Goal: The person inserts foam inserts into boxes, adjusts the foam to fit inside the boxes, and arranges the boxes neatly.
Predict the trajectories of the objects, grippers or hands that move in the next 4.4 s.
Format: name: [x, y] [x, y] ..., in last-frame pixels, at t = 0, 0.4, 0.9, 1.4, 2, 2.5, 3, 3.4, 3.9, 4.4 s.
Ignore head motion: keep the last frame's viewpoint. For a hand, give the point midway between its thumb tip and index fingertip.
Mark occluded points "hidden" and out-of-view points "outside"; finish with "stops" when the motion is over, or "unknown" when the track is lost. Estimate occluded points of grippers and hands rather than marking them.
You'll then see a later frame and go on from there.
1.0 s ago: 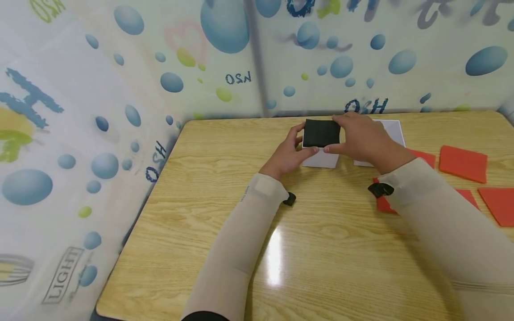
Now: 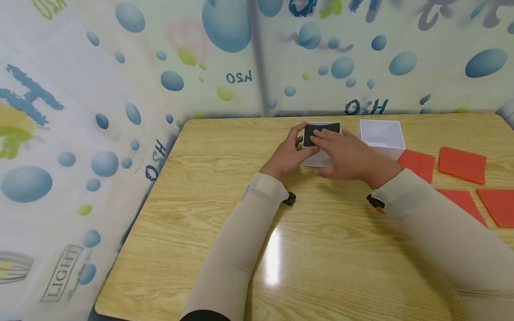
left hand: [309, 134] [309, 133] [308, 134] [309, 134] [308, 132] [325, 116] [381, 121] [385, 129] [371, 131] unknown
right hand: [310, 156] [310, 157] [309, 157] [312, 154] [355, 160] [399, 168] [410, 165] [417, 166] [411, 183] [405, 196]

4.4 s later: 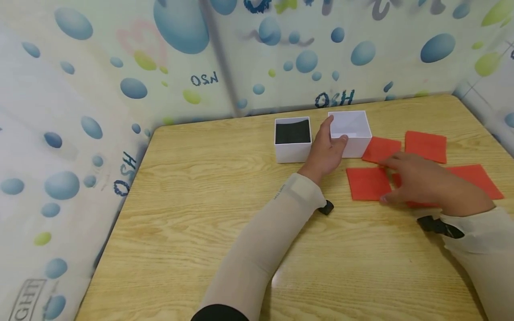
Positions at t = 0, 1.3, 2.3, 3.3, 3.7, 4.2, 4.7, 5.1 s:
red foam sheet: [369, 184] [369, 183] [375, 169] [387, 145] [378, 139] [362, 120] [353, 125] [350, 123]
right hand: [375, 185] [379, 186] [386, 167] [400, 143] [392, 135] [374, 117] [363, 118] [358, 119]

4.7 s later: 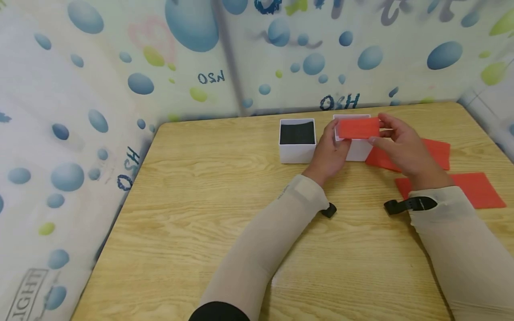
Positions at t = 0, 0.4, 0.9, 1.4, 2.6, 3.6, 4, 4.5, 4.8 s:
right hand: [369, 122] [364, 123] [363, 127] [360, 132] [347, 153] [345, 152] [372, 125] [388, 139] [387, 150]

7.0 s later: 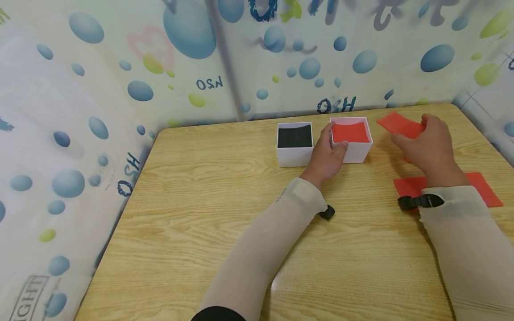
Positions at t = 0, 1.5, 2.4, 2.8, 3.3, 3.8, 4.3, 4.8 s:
red foam sheet: [401, 126] [355, 130] [352, 131] stops
right hand: [408, 122] [364, 125] [356, 129] [359, 128] [360, 128] [364, 126] [363, 127] [349, 143]

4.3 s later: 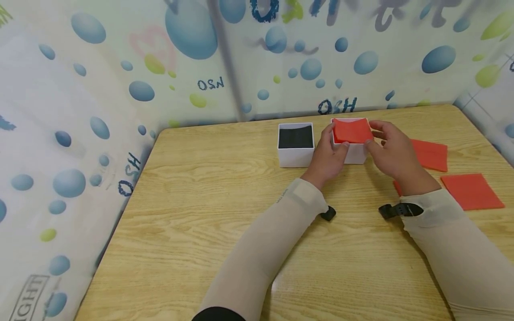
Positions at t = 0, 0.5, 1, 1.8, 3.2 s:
right hand: [364, 128] [350, 144] [347, 147] [346, 150] [407, 122]

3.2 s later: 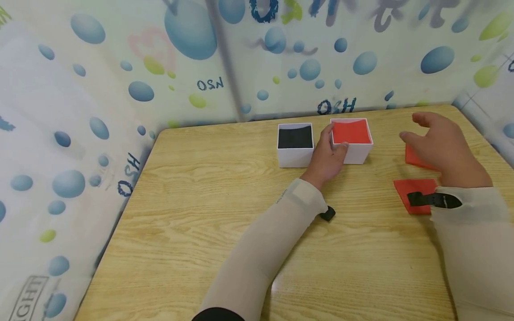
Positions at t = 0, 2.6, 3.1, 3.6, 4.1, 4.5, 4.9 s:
red foam sheet: [416, 157] [421, 154] [418, 153] [416, 143] [396, 126] [371, 125] [362, 126]
right hand: [406, 122] [424, 156] [425, 156] [421, 149] [401, 125] [377, 122] [369, 124]

